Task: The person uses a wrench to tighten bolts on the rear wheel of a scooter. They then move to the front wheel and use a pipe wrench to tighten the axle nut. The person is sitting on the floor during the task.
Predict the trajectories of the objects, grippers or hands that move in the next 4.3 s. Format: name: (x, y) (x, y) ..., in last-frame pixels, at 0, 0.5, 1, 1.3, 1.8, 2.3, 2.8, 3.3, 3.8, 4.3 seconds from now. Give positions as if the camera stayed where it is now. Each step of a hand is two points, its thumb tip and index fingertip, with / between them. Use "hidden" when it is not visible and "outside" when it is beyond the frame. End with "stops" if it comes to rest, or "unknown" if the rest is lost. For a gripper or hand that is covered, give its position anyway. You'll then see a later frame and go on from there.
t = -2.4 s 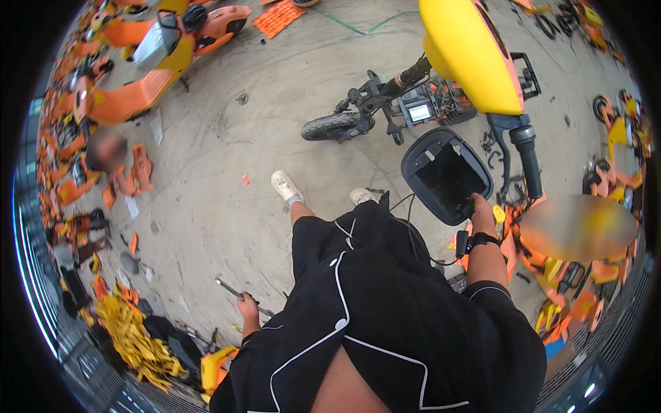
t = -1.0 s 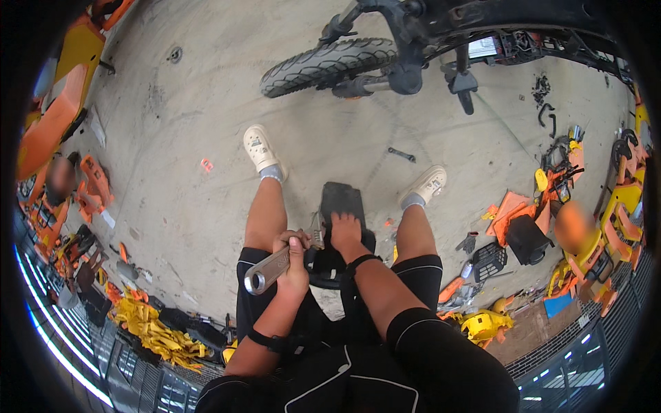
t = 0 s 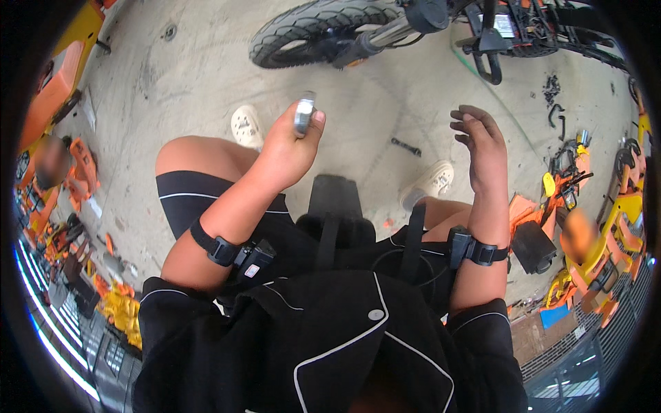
large silver adjustable wrench: (304, 116) (319, 113) (378, 161) (357, 169) (363, 173) (334, 203) (416, 164) (445, 112) (460, 81) (467, 85)
left hand: (323, 115)/(317, 123) (351, 119)/(341, 135) (385, 165)/(361, 165) (378, 170)/(363, 162) (363, 180)/(346, 175) (355, 224)/(345, 219) (366, 194)/(384, 167) (375, 157)/(377, 121) outside unknown
right hand: (467, 119)/(460, 109) (421, 120)/(418, 112) (395, 151)/(385, 162) (408, 164)/(395, 173) (412, 194)/(402, 179) (342, 147)/(297, 158) (458, 128)/(458, 124) (476, 80)/(467, 62) (485, 37)/(466, 28) (491, 37)/(474, 29)

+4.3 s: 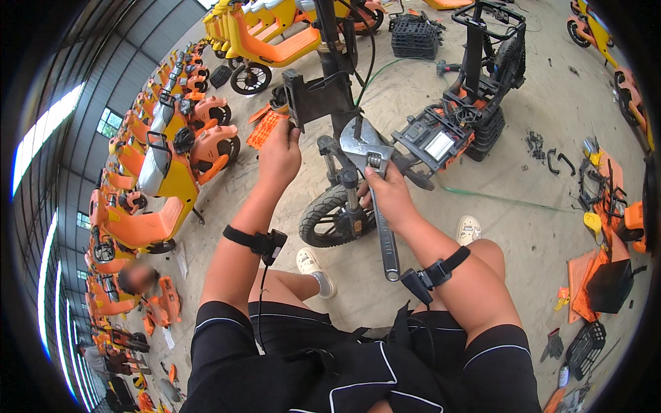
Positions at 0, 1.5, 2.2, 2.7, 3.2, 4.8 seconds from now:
large silver adjustable wrench: (379, 199) (374, 216) (401, 215) (411, 215) (433, 217) (396, 205)
left hand: (297, 130)/(289, 132) (278, 120)/(285, 131) (301, 211)/(302, 202) (350, 235)/(345, 234) (375, 249)/(375, 248) (364, 250)/(363, 239)
right hand: (367, 168)/(366, 170) (366, 181)/(367, 184) (405, 163)/(406, 165) (408, 172)/(408, 174) (445, 166)/(442, 167) (418, 179)/(418, 182)

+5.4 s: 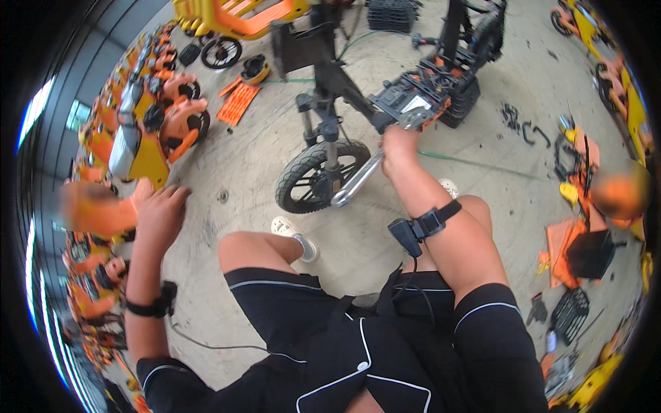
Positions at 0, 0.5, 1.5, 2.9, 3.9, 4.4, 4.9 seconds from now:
large silver adjustable wrench: (378, 159) (399, 192) (370, 206) (369, 191) (381, 190) (384, 194) (387, 195)
left hand: (180, 204)/(184, 193) (337, 216)/(339, 208) (369, 242)/(362, 230) (363, 221)/(355, 209) (373, 222)/(368, 201) (377, 226)/(370, 200) (382, 224)/(374, 204)
right hand: (389, 127)/(390, 126) (401, 153)/(403, 153) (370, 168)/(371, 171) (379, 149)/(376, 158) (386, 139)/(389, 144) stops

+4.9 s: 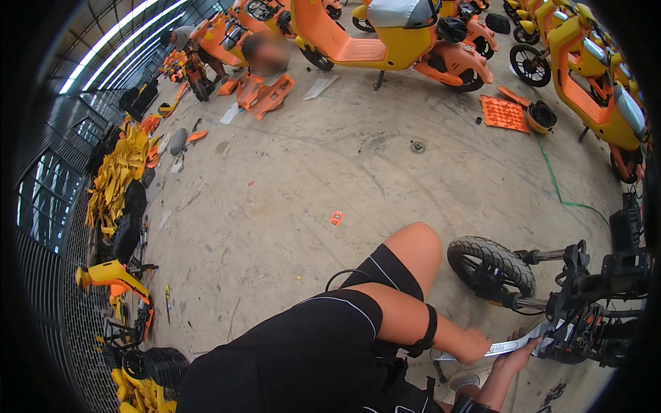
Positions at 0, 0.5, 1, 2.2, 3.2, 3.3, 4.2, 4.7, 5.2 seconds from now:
large silver adjustable wrench: (493, 350) (490, 352) (492, 344) (498, 340) (507, 327) (506, 328) (509, 320) stops
left hand: (467, 358)/(482, 342) (470, 359)/(480, 346) (468, 358)/(472, 340) (469, 354)/(473, 337) (487, 341)/(491, 341) (486, 340)/(490, 340) (488, 323)/(499, 319) stops
right hand: (539, 336)/(530, 331) (536, 338)/(526, 331) (535, 334)/(522, 330) (537, 333)/(526, 327) (551, 333)/(537, 316) (549, 332)/(535, 318) (539, 332)/(530, 316) stops

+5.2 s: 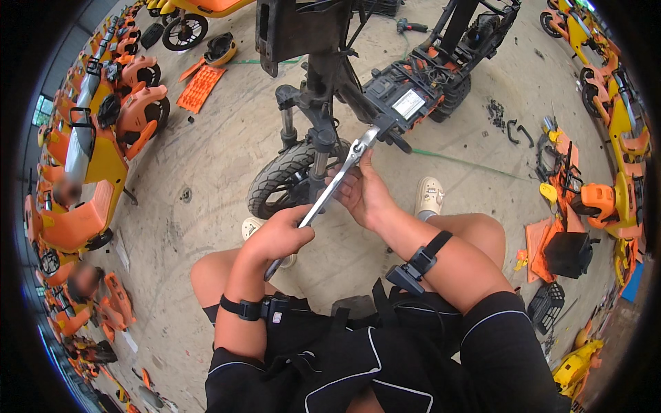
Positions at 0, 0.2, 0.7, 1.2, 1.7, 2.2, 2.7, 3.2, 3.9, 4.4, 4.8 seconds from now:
large silver adjustable wrench: (324, 197) (324, 198) (325, 197) (326, 196) (324, 201) (326, 219) (330, 245) (312, 255) (299, 265) (304, 272) (310, 271)
left hand: (307, 234)/(321, 213) (311, 235)/(326, 216) (308, 232)/(323, 209) (309, 230)/(320, 209) (312, 231)/(323, 214) (316, 257)/(324, 242) (266, 208)/(279, 186) (255, 205)/(274, 203) (247, 212)/(267, 213) (248, 222)/(273, 223) (252, 225)/(277, 212)
right hand: (369, 151)/(339, 166) (363, 153)/(340, 165) (375, 149)/(340, 165) (368, 155)/(339, 165) (367, 154)/(342, 168) (361, 175)/(344, 186) (323, 207)/(323, 222) (296, 231)/(300, 236) (284, 245)/(287, 248) (293, 254)/(295, 255) (300, 247)/(299, 249)

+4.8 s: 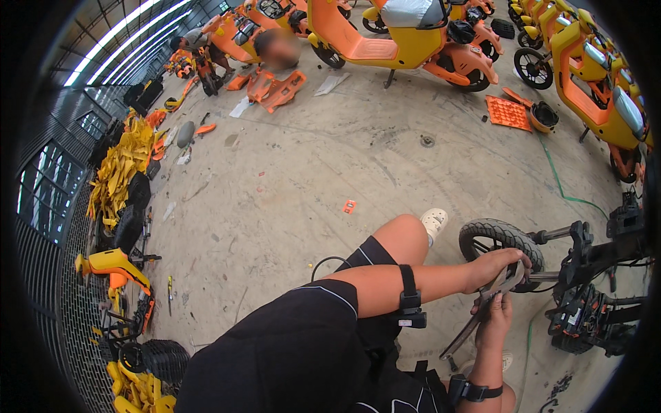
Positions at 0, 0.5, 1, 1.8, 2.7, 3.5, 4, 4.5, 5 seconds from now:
large silver adjustable wrench: (484, 308) (481, 310) (480, 302) (483, 299) (485, 302) (486, 302) (489, 294) stops
left hand: (518, 252)/(527, 267) (518, 256)/(528, 273) (512, 248)/(522, 264) (507, 244)/(519, 258) stops
right hand: (501, 292)/(492, 290) (500, 293)/(490, 293) (490, 301)/(473, 300) (491, 290)/(474, 305) (487, 289)/(467, 310) (492, 291)/(470, 308) (495, 292)/(473, 310) (495, 294)/(474, 311) (489, 291)/(472, 312)

